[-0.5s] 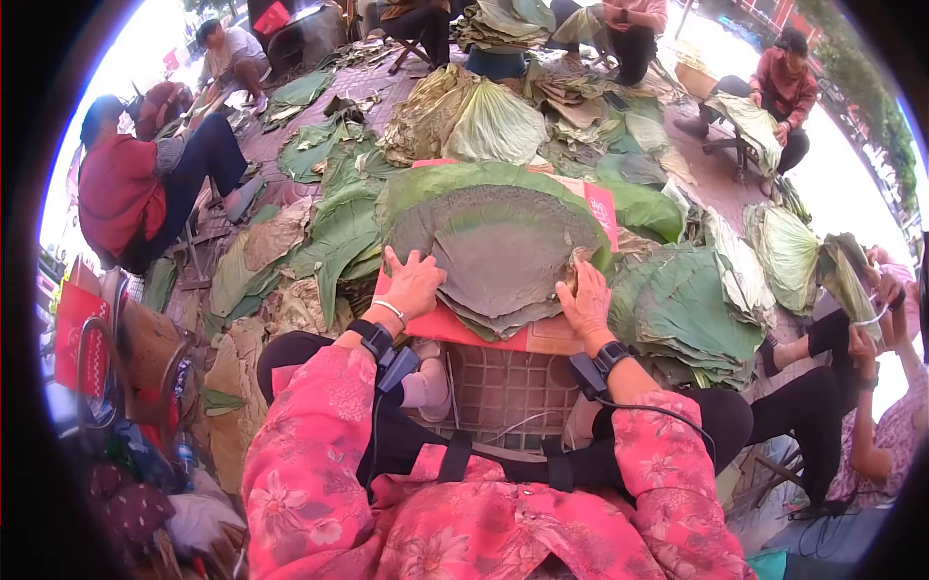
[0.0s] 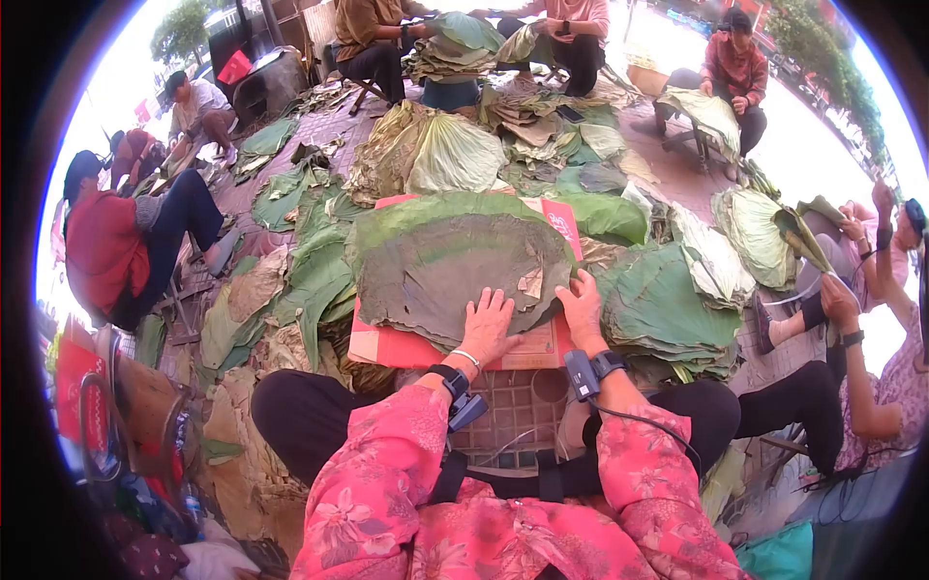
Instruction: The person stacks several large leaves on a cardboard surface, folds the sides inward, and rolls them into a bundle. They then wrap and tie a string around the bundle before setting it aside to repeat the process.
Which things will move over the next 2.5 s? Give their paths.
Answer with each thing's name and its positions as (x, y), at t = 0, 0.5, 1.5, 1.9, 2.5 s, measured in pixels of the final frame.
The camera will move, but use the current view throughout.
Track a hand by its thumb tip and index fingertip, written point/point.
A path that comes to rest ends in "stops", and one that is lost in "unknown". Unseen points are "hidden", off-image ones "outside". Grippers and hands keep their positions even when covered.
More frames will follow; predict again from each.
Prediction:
stack of large green and gray lotus leaves: (462, 267) (463, 263) (427, 259) (423, 260) (426, 273)
left hand: (517, 335)/(509, 301) (508, 332)/(520, 303) (457, 261)/(466, 260) (462, 279)/(459, 262) (396, 302)/(362, 302)
right hand: (558, 288)/(577, 270) (530, 293)/(544, 281) (471, 332)/(472, 298) (462, 292)/(468, 260) (450, 298)/(450, 271)

